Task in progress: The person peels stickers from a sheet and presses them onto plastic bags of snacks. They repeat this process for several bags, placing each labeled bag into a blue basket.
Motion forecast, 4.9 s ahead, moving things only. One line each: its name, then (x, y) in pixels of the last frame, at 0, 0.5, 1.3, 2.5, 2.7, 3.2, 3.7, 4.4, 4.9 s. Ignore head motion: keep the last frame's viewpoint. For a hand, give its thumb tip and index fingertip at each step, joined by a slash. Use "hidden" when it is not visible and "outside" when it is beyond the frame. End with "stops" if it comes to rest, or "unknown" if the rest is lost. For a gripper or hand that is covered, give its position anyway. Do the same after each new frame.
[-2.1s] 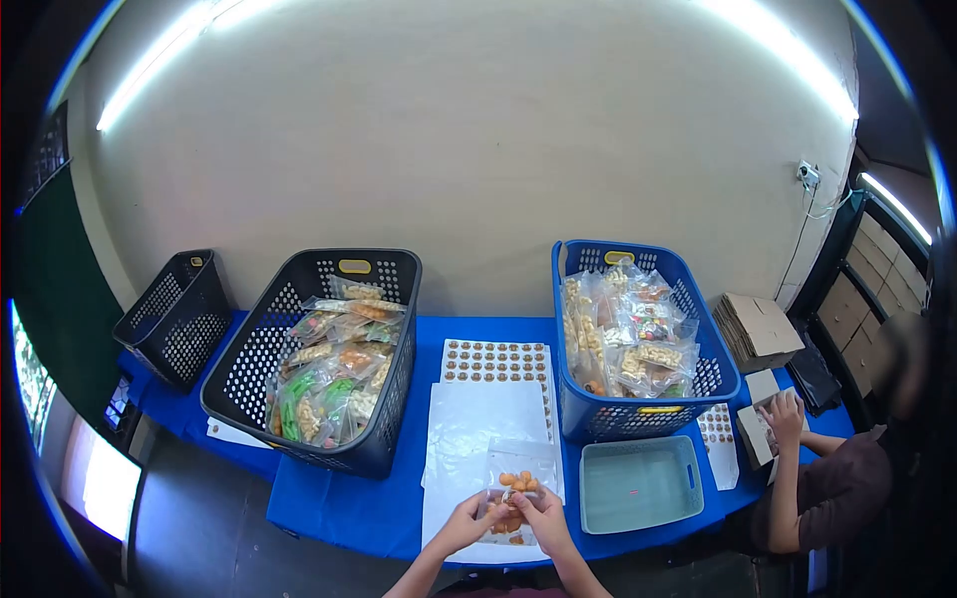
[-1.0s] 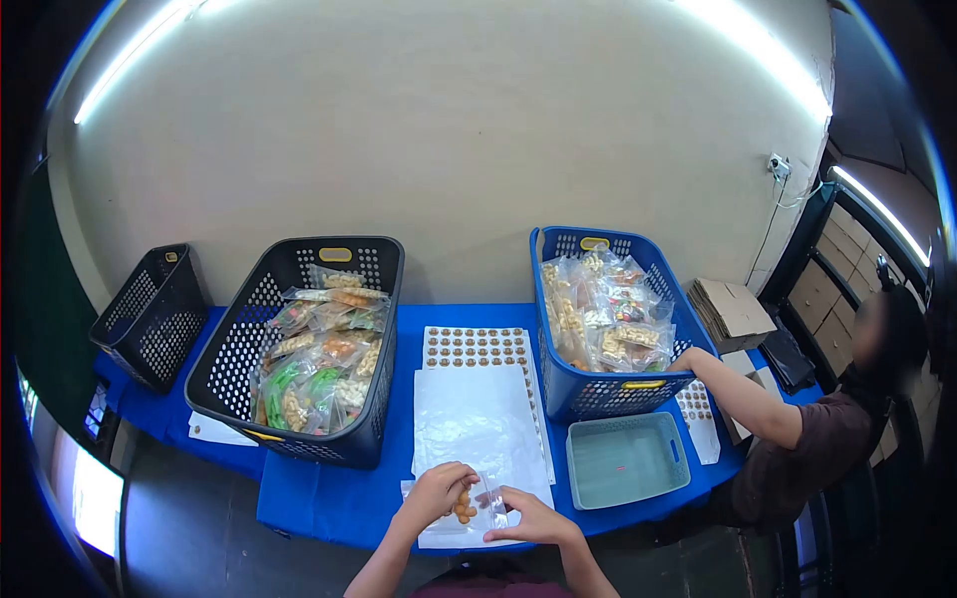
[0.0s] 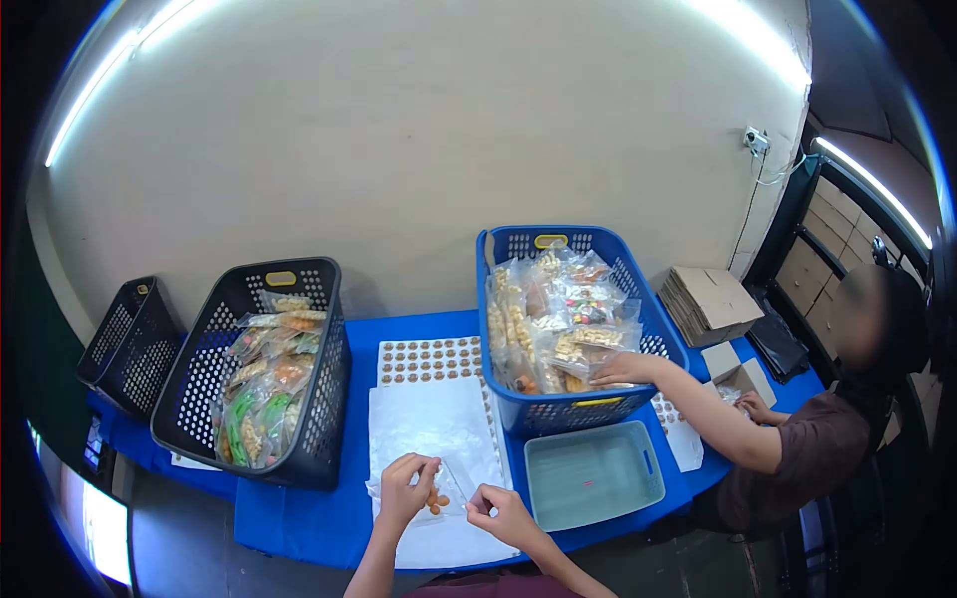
clear bag of orange snacks: (444, 492) (510, 485) (559, 485) (619, 445) (618, 427) (609, 418) (550, 340) (569, 364) (569, 364)
left hand: (435, 462)/(431, 466) (551, 448)/(547, 458) (599, 446)/(590, 452) (560, 401)/(584, 409) (601, 422)/(609, 437) (641, 444)/(637, 449) (607, 382)/(609, 387) (467, 455)/(434, 433) (252, 461)/(236, 439)
right hand: (467, 508)/(476, 510) (574, 481)/(561, 472) (606, 454)/(606, 455) (660, 450)/(658, 454) (666, 435)/(662, 439) (655, 432)/(657, 442) (668, 431)/(667, 437) (604, 447)/(610, 459) (467, 504)/(470, 491)

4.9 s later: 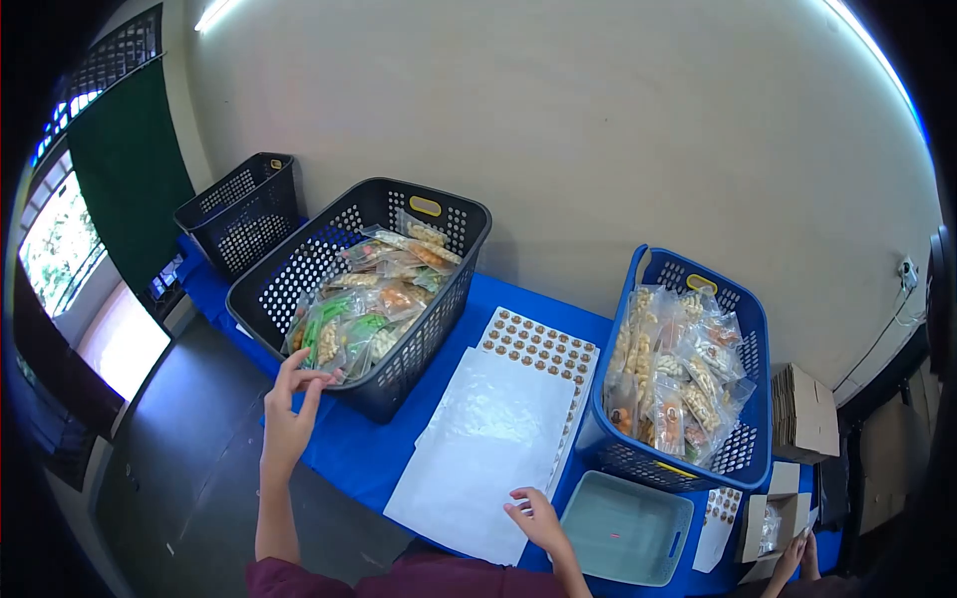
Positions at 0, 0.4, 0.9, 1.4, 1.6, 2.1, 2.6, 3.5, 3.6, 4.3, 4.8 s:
blank white backing sheet: (486, 451) (490, 450) (487, 453) (538, 461) (536, 492) (545, 517) (534, 513) (435, 527) hidden hidden hidden
stack of round-sticker sheets: (538, 356) (538, 356) (538, 356) (496, 401) (505, 403) (504, 384) (504, 318) (478, 419) (478, 419) (477, 416) (481, 411)
left hand: (320, 382)/(313, 354) (422, 448)/(424, 434) (427, 433)/(423, 430) (442, 439)/(434, 430) (446, 437)/(443, 431) (448, 409)/(459, 389) (443, 344)/(452, 327) (398, 449)/(405, 437) (395, 449)/(402, 436) (397, 461)/(394, 448) (406, 449)/(401, 429)
right hand: (506, 509)/(515, 496) (496, 526)/(533, 513) (512, 522)/(520, 509) (565, 545)/(577, 528) (578, 558)/(588, 538) (589, 590)/(601, 575) (557, 592)/(562, 581) (500, 497)/(505, 488) (503, 493)/(507, 482) (520, 486)/(515, 481) (504, 500)/(526, 486)

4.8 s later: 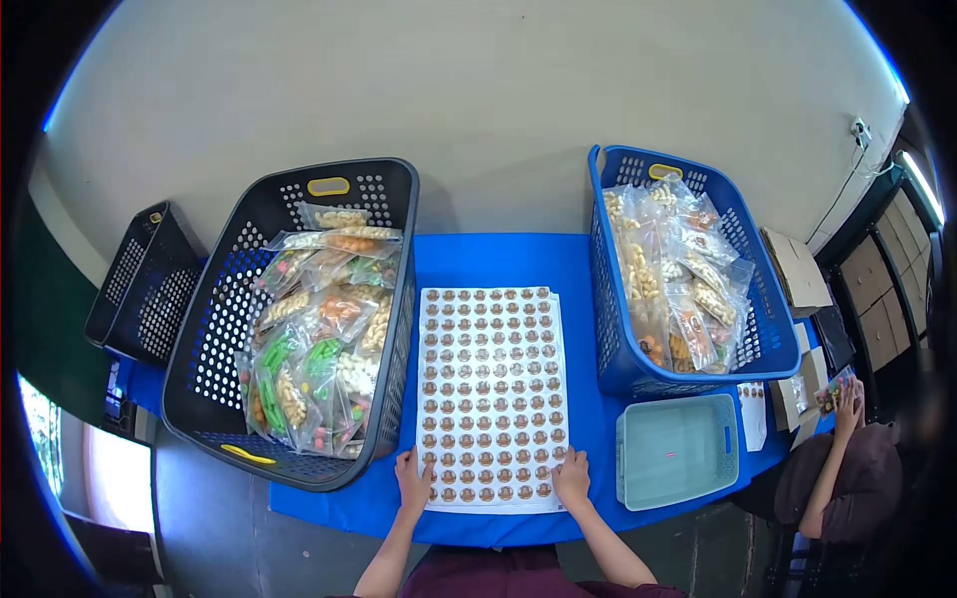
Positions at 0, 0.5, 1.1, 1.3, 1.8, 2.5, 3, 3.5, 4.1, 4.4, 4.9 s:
stack of round-sticker sheets: (492, 396) (496, 396) (520, 382) stops
clear bag of multicolored candies: (281, 272) (281, 272) (281, 272) (281, 272) (281, 272) (281, 272) (274, 275) (523, 454) (576, 460) (479, 476) (308, 390)
left hand: (431, 468)/(414, 449) (429, 456)/(416, 444) (446, 446)/(442, 425) (442, 459)/(437, 438) (266, 491)/(275, 472) (320, 388)/(323, 382) (273, 295)/(273, 287) (439, 496)/(461, 479) (466, 506)/(484, 480) (491, 523)/(493, 512) (329, 469)/(302, 425)
right hand: (555, 472)/(570, 449) (550, 470)/(572, 450) (580, 442)/(590, 431) (576, 448)/(596, 432) (534, 524)/(546, 498) (546, 502)/(552, 493) (544, 494)/(551, 492) (570, 481)/(547, 475) (576, 507)/(556, 500) (510, 532)/(501, 535) (576, 494)/(588, 475)

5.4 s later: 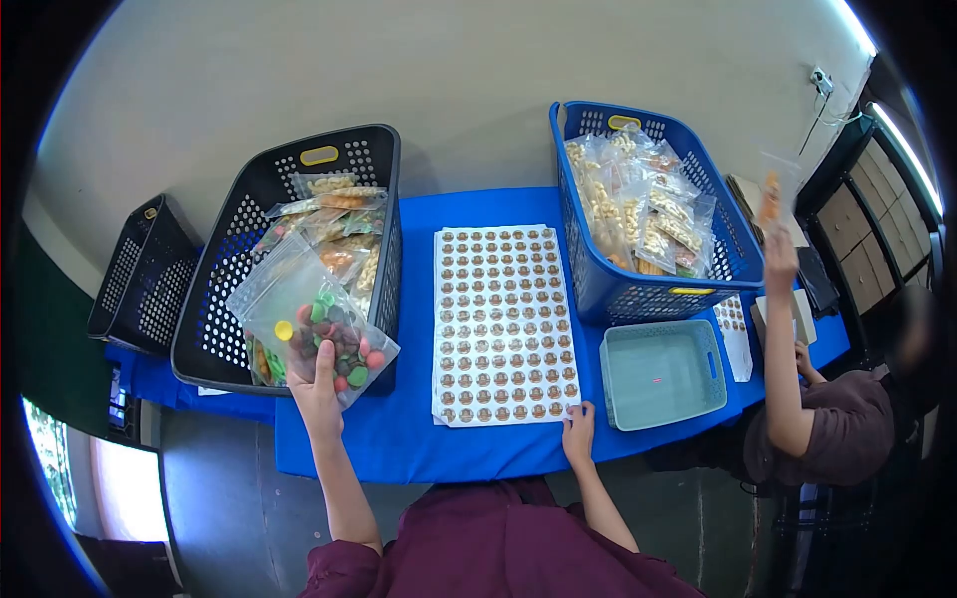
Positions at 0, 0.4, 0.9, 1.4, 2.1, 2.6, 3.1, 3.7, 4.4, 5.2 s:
clear bag of multicolored candies: (313, 323) (312, 325) (308, 326) (444, 333) (615, 336) (636, 324) (696, 306) (696, 318) (689, 324) (710, 335)
round brown logo sticker: (571, 410) (569, 412) (578, 409) (595, 417) (733, 328) (743, 312) (752, 299) (741, 312) (732, 320) (751, 342)
left hand: (323, 343)/(306, 312) (326, 344)/(308, 316) (322, 344)/(300, 317) (457, 351)/(434, 326) (618, 350)/(610, 334) (636, 333)/(625, 317) (680, 317)/(674, 305) (698, 337)/(685, 314) (685, 343)/(674, 319) (706, 367)/(694, 340)
right hand: (568, 421)/(573, 408) (569, 431)/(566, 417) (576, 421)/(578, 408) (581, 416)/(575, 419) (703, 340)/(699, 338) (710, 328)/(704, 321) (712, 321)/(709, 302) (703, 329)/(708, 312) (697, 335)/(711, 310) (710, 345)/(705, 337)

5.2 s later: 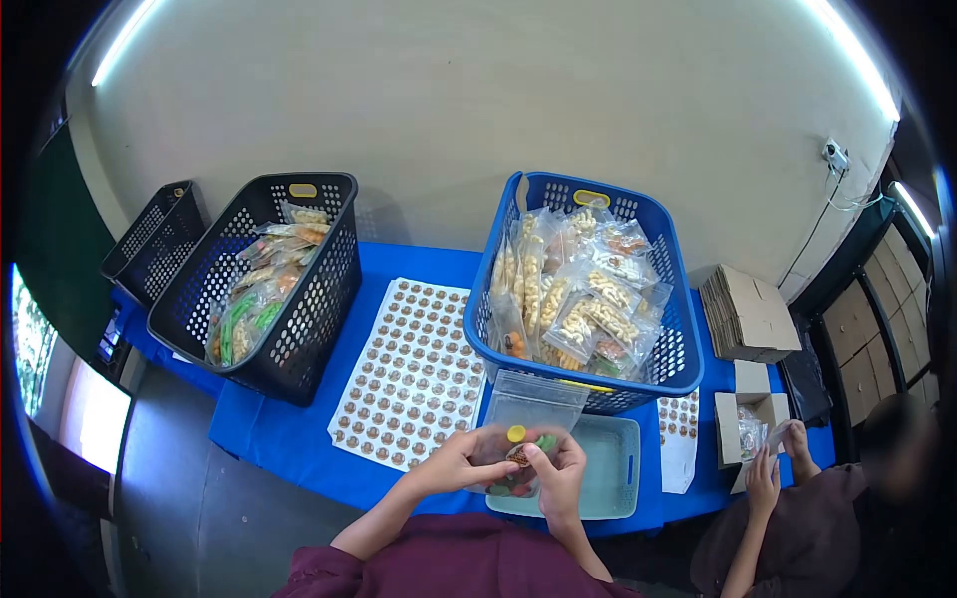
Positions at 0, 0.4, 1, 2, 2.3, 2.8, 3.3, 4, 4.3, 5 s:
clear bag of multicolored candies: (526, 434) (522, 424) (521, 420) (513, 427) (518, 424) (541, 419) (532, 422) (562, 427) (569, 452) (451, 449)
round brown logo sticker: (519, 454) (516, 441) (516, 436) (510, 441) (514, 436) (535, 431) (527, 438) (557, 438) (563, 467) (447, 461)
left hand: (514, 467)/(520, 435) (508, 444)/(506, 420) (504, 427)/(505, 420) (513, 425)/(515, 421) (516, 424)/(516, 416) (532, 438)/(528, 427) (523, 434)/(521, 421) (548, 445)/(543, 430) (549, 471)/(552, 458) (443, 448)/(448, 448)
right hand: (530, 446)/(530, 435) (529, 433)/(529, 423) (527, 433)/(528, 419) (522, 440)/(521, 423) (529, 442)/(527, 423) (546, 430)/(544, 419) (538, 433)/(537, 421) (569, 439)/(577, 424) (576, 471)/(578, 454) (443, 473)/(458, 451)

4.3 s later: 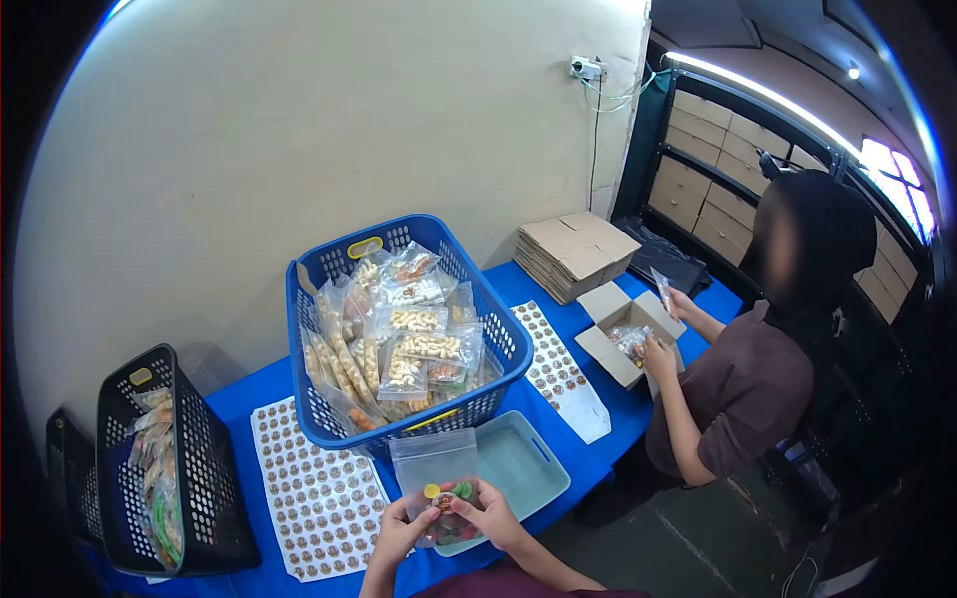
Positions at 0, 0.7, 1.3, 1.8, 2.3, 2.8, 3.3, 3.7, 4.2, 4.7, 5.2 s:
clear bag of multicolored candies: (440, 487) (347, 539) (278, 595) outside (229, 570) (246, 553) (344, 533) (371, 540) (340, 542) (344, 530) (315, 532)
round brown logo sticker: (444, 502) (351, 550) outside hidden hidden hidden hidden hidden hidden hidden hidden
left hand: (436, 511)/(435, 498) (341, 542)/(349, 539) (233, 565)/(248, 571) (260, 587)/(265, 587) (210, 542)/(221, 549) (212, 524)/(228, 533) (328, 498)/(339, 498) (365, 526)/(372, 514) (330, 516)/(335, 520) (311, 501)/(320, 510) (275, 498)/(302, 514)
right hand: (452, 501)/(447, 485) (352, 562)/(352, 538) outside/(290, 589) outside/(277, 593) (237, 576)/(250, 579) (266, 576)/(276, 577) (350, 558)/(332, 530) (382, 529)/(384, 523) (351, 539)/(363, 537) (372, 546)/(385, 545) (431, 534)/(440, 537)

